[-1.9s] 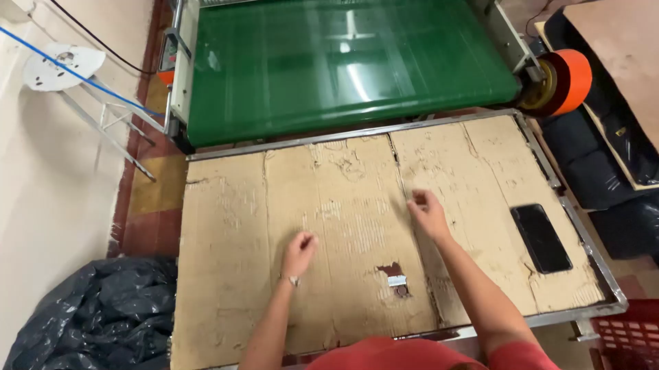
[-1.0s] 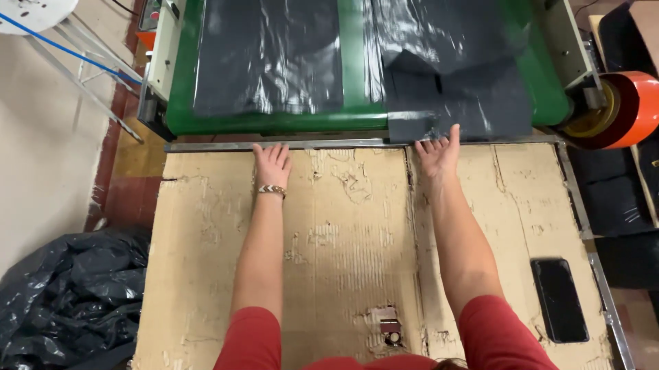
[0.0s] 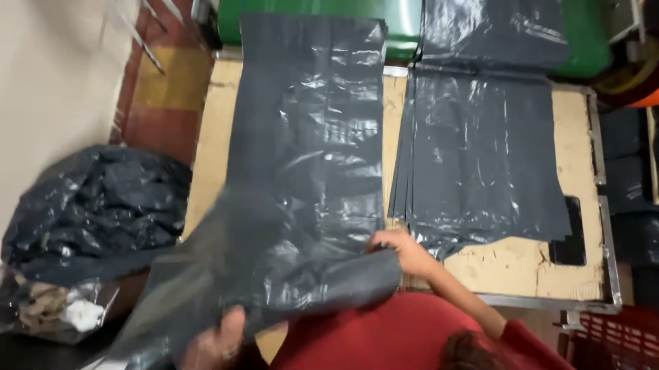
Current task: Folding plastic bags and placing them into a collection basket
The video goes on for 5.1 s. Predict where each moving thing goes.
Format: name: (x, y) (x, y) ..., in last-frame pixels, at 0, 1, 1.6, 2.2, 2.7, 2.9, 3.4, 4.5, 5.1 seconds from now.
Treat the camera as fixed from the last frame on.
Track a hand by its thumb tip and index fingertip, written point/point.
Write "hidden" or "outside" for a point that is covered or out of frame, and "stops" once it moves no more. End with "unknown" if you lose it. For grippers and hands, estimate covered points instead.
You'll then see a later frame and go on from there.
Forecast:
dark gray plastic bag stack: (299, 190) (307, 135) (312, 128) (317, 130) (306, 171) (310, 176) (307, 188) (310, 201) (271, 206)
dark gray plastic bag stack: (484, 118) (484, 118) (484, 118) (484, 118) (484, 118) (484, 118) (484, 118) (484, 118) (473, 147)
left hand: (247, 287)/(238, 268) (241, 228)/(239, 233) (343, 159)/(330, 133) (274, 119)/(302, 117) (239, 138)/(238, 139) (248, 156)/(238, 145) (329, 178)/(315, 151) (256, 189)/(259, 196) (365, 187)/(352, 184)
right hand: (366, 264)/(367, 254) (388, 191)/(392, 188) (362, 81)/(385, 65) (363, 86)/(367, 79) (369, 191)/(367, 192) (374, 195)/(373, 193) (307, 192)/(309, 156) (343, 218)/(336, 214) (525, 180)/(545, 176)

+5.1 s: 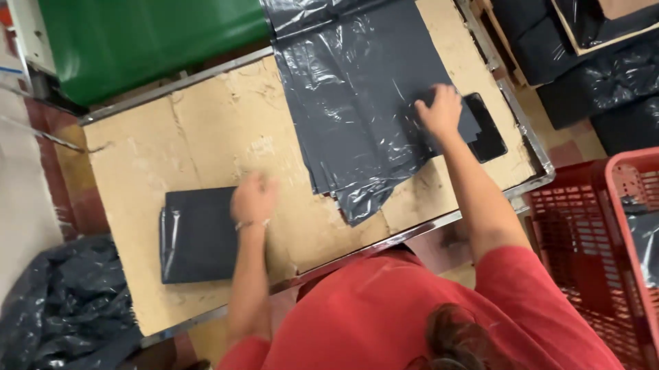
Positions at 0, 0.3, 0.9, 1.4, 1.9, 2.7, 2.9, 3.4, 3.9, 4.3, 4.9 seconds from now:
dark gray plastic bag stack: (366, 92) (359, 102) (370, 104) (399, 164) (348, 91) (347, 102) (345, 98) (331, 116) (336, 115) stops
left hand: (274, 181)/(262, 183) (330, 150)/(316, 158) (307, 154)/(307, 144) (294, 289)/(306, 275) (263, 104)/(269, 116) (311, 181)/(306, 180) (307, 168)/(304, 164) (303, 187)/(296, 190) (309, 194)/(300, 198) (301, 203)/(295, 207) (320, 113)/(310, 86)
right hand: (415, 102)/(430, 90) (423, 96)/(450, 76) (461, 69)/(469, 30) (584, 168)/(573, 161) (423, 13)/(415, 35) (432, 157)/(447, 145) (428, 149)/(442, 139) (448, 140)/(455, 139) (435, 160)/(438, 155) (445, 168)/(449, 157) (389, 80)/(375, 61)

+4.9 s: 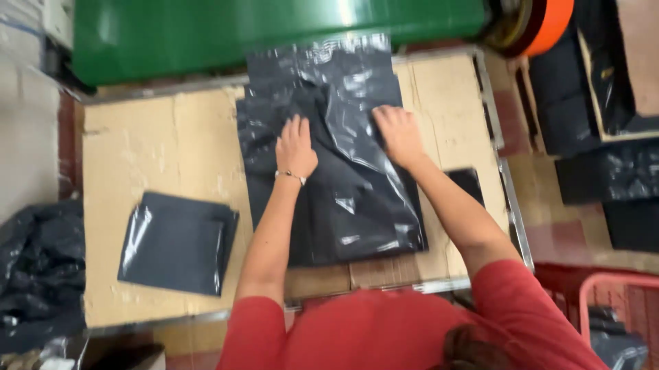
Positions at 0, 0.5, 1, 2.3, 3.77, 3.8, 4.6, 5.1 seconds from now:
dark gray plastic bag stack: (332, 154) (326, 140) (325, 137) (310, 118) (322, 145) (321, 143) (328, 204) (330, 194)
left hand: (310, 149)/(305, 122) (313, 165)/(300, 138) (287, 104)/(276, 102) (345, 169)/(342, 147) (324, 167)/(333, 168) (323, 166)/(332, 167) (239, 165)/(259, 160) (309, 249)/(282, 219)
right hand: (384, 136)/(374, 115) (360, 135)/(353, 109) (401, 52)/(401, 54) (342, 138)/(341, 120) (373, 100)/(393, 97) (373, 98)/(391, 97) (406, 223)/(401, 222) (363, 123)/(384, 116)

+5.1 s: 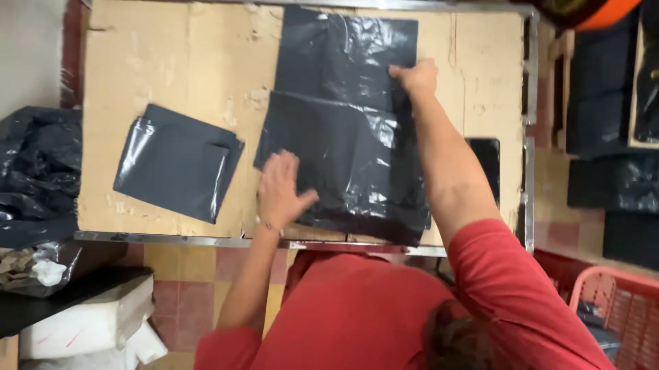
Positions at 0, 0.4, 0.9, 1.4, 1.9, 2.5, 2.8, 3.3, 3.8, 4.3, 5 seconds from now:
dark gray plastic bag stack: (178, 162) (178, 162) (178, 162) (178, 162) (185, 166) (183, 172) (186, 171) (212, 186) (218, 186) (224, 188) outside
dark gray plastic bag stack: (348, 134) (339, 137) (326, 177) (267, 263) outside outside outside hidden hidden hidden hidden
left hand: (314, 192)/(290, 157) (313, 203)/(312, 184) (324, 176)/(336, 162) (258, 236)/(259, 227) outside outside (94, 220)/(83, 213) (172, 180)/(157, 156) (195, 154)/(190, 147) (212, 153)/(204, 144) (416, 317)/(419, 316)
right hand: (392, 71)/(416, 68) (381, 84)/(403, 69) (356, 188)/(356, 185) (344, 100)/(342, 104) (197, 155)/(214, 122) (208, 176)/(235, 156) (216, 175)/(234, 169) (248, 175)/(255, 156) (173, 247)/(186, 213) (197, 231)/(220, 194) outside

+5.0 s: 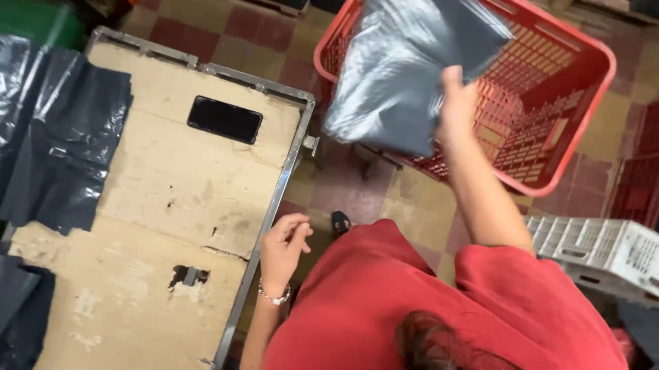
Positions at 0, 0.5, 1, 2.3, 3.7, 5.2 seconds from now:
dark gray plastic bag stack: (23, 313) (23, 313) outside outside (101, 337) (120, 362)
left hand: (303, 229)/(306, 224) (229, 280)/(237, 281) outside outside (84, 353)/(55, 352) outside
right hand: (447, 72)/(445, 72) (353, 66)/(356, 65) (39, 288)/(45, 267) (181, 350)/(174, 362) (15, 290)/(18, 265) (96, 326)/(67, 313)

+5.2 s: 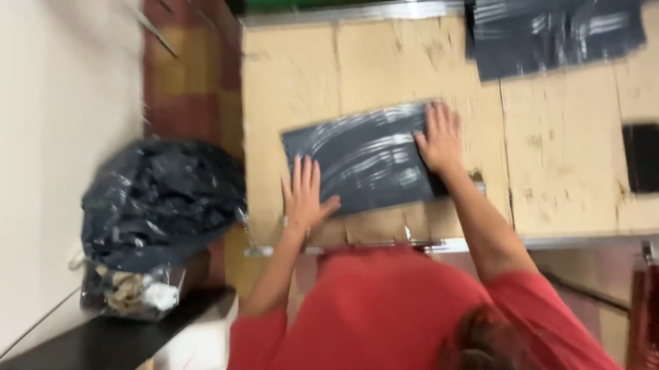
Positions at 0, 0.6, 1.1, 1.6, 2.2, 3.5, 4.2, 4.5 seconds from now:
dark gray plastic bag stack: (366, 161) (381, 185) (332, 187) (330, 181) stops
dark gray plastic bag stack: (554, 36) (554, 36) (554, 36) (492, 6) (499, 60) (492, 135) (465, 133) (473, 142)
left hand: (339, 199)/(318, 166) (349, 180)/(350, 185) (295, 165)/(284, 159) (457, 49)/(433, 50) (430, 56)/(422, 62) (460, 64)/(458, 72) (520, 111)/(523, 95) (495, 126)/(502, 112)
right hand: (408, 136)/(419, 110) (394, 227)/(386, 228) (460, 179)/(448, 178) (616, 24)/(644, 24) outside/(649, 52) outside (544, 54)/(555, 19) (588, 64)/(590, 58)

